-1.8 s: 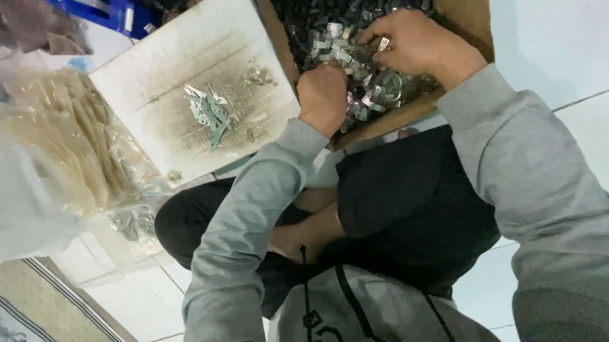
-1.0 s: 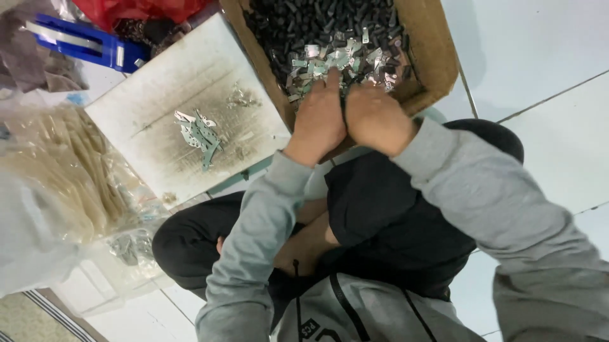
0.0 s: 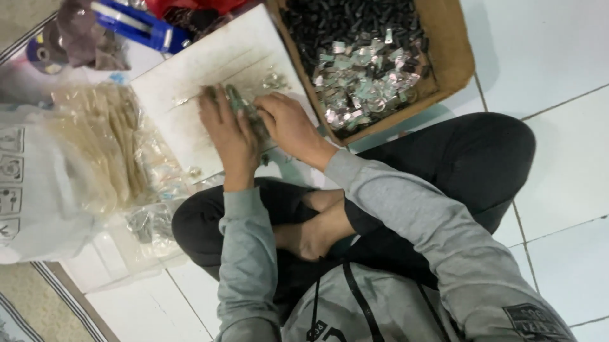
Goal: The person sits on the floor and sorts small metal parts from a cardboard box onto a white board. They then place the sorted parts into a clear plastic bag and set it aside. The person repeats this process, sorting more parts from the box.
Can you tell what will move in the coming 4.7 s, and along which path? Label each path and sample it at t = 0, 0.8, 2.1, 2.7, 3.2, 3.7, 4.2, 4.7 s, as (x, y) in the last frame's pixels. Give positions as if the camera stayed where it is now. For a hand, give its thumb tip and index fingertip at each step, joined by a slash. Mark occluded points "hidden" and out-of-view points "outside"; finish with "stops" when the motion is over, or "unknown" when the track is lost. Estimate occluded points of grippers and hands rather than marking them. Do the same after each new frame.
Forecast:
left hand: (239, 108)/(218, 84) (231, 120)/(216, 99) (346, 100)/(348, 107) (348, 106)/(359, 107) (347, 118)/(351, 135) (347, 115)/(351, 130) (353, 118)/(359, 127) (316, 113)/(318, 95)
right hand: (257, 110)/(250, 103) (237, 132)/(242, 137) (383, 76)/(386, 75) (403, 54)/(403, 65) (415, 97)/(420, 104) (391, 81)/(366, 69) (422, 79)/(407, 83) (400, 46)/(398, 38)

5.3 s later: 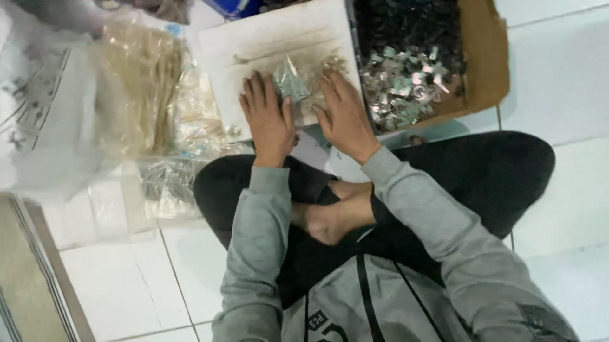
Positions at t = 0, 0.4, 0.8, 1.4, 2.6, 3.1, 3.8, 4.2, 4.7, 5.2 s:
small silver metal clip: hidden hidden hidden hidden hidden (446, 81) (446, 81) (441, 69) (444, 67) (447, 68)
left hand: (287, 97)/(267, 73) (383, 101)/(411, 86) (403, 91)/(415, 80) (396, 94)/(415, 79) (388, 100)/(400, 77) (406, 108)/(407, 112) (409, 83)/(413, 88) (426, 65)/(423, 71) (413, 89)/(417, 87) (411, 91)/(413, 92)
right hand: (315, 104)/(316, 79) (446, 103)/(447, 94) (436, 89)/(438, 89) (443, 100)/(442, 96) (444, 90)/(443, 88) (451, 87)/(447, 82) (450, 90)/(445, 89) (438, 72)/(441, 79) (444, 74)/(444, 65) (445, 75)/(446, 80)

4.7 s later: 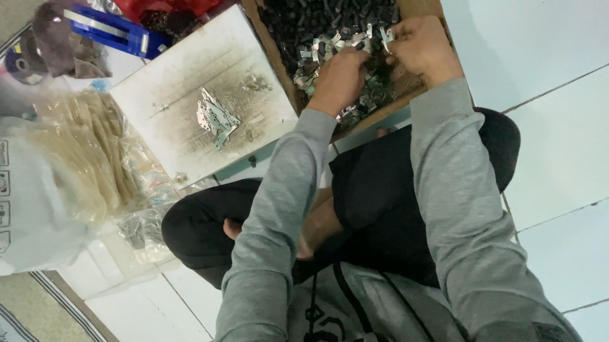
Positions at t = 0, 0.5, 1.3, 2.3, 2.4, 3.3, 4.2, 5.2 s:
bunch of flat metal plates: (216, 118) (216, 118) (216, 118) (214, 114) (217, 117) (230, 113) stops
left hand: (359, 72)/(364, 69) (356, 76)/(358, 77) (199, 129)/(181, 106) (214, 124)/(193, 107) (210, 125)/(190, 109) (178, 169)/(174, 154) (105, 188)/(103, 185) (43, 215)/(46, 209)
right hand: (387, 47)/(387, 35) (389, 48)/(392, 54) (241, 115)/(232, 97) (226, 126)/(216, 119) (229, 124)/(218, 117) (236, 117)/(229, 100) (232, 117)/(229, 105) (231, 118)/(228, 108)

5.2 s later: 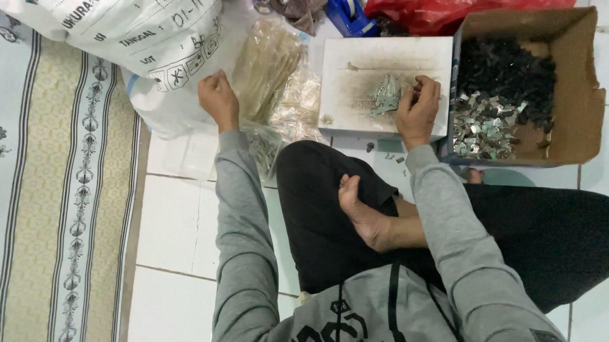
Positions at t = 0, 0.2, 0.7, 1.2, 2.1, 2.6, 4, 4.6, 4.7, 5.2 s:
small clear plastic bag: (221, 63) (236, 45) (369, 102) (375, 95) (365, 103) (368, 90) (350, 68) (350, 70) (350, 69) (342, 67)
left hand: (220, 74)/(221, 73) (230, 63)/(234, 53) (366, 95)/(364, 89) (365, 135)/(370, 123) (355, 128)/(360, 134) (362, 132)/(350, 122) (354, 91)/(353, 84) (355, 90)/(353, 83) (356, 90)/(353, 82) (363, 92)/(364, 80)
right hand: (413, 85)/(417, 77) (410, 86)/(418, 77) (378, 123)/(378, 119) (386, 115)/(385, 116) (378, 127)/(378, 116) (372, 132)/(397, 99) (379, 94)/(392, 89) (386, 92)/(390, 83) (386, 86)/(390, 79) (380, 81)/(393, 74)

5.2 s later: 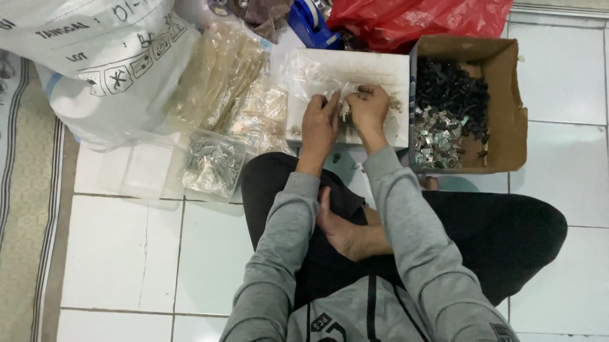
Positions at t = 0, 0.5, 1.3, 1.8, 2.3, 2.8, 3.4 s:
bunch of flat metal plates: (345, 106) (344, 106) (359, 109) (355, 106) (354, 106) (353, 106) (352, 99)
small clear plastic bag: (316, 81) (316, 81) (335, 85) (333, 81) (336, 83) (336, 82) (342, 89)
right hand: (350, 96)/(361, 89) (343, 99)/(351, 88) (348, 122)/(375, 104) (357, 104)/(367, 97) (355, 126)/(357, 121) (363, 115)/(362, 115) (351, 113)/(364, 98)

